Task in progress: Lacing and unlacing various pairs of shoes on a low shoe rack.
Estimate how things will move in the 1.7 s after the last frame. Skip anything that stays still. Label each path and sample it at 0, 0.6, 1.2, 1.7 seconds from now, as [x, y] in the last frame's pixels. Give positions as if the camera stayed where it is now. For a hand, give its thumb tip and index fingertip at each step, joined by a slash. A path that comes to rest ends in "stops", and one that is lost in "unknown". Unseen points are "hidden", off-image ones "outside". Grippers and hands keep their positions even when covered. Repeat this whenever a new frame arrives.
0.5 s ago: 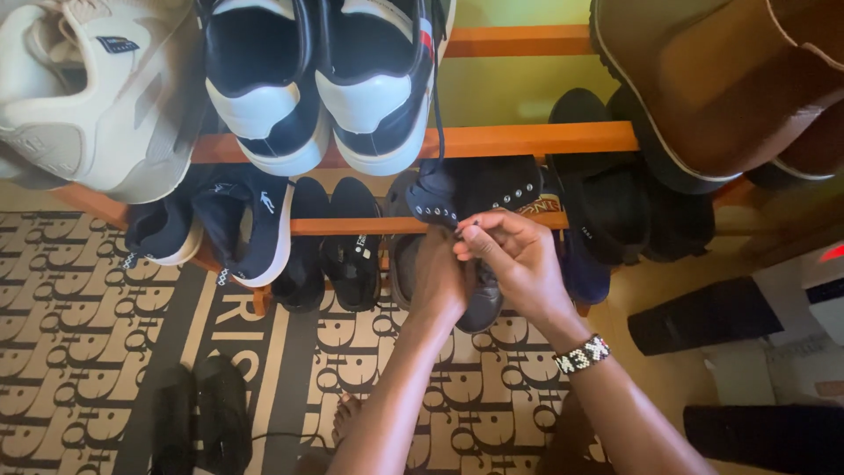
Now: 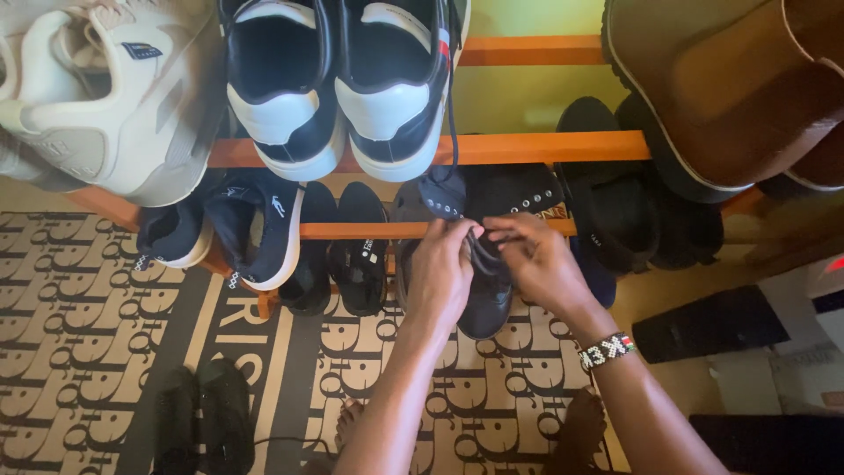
black shoelace: [477, 247] [456, 232] [486, 258] [470, 250]
left hand: [466, 238]/[475, 225] [461, 211]/[485, 221] [492, 260]/[492, 237] [464, 244]/[482, 233]
right hand: [510, 245]/[486, 227] [478, 257]/[483, 246] [499, 229]/[484, 228] [505, 296]/[482, 235]

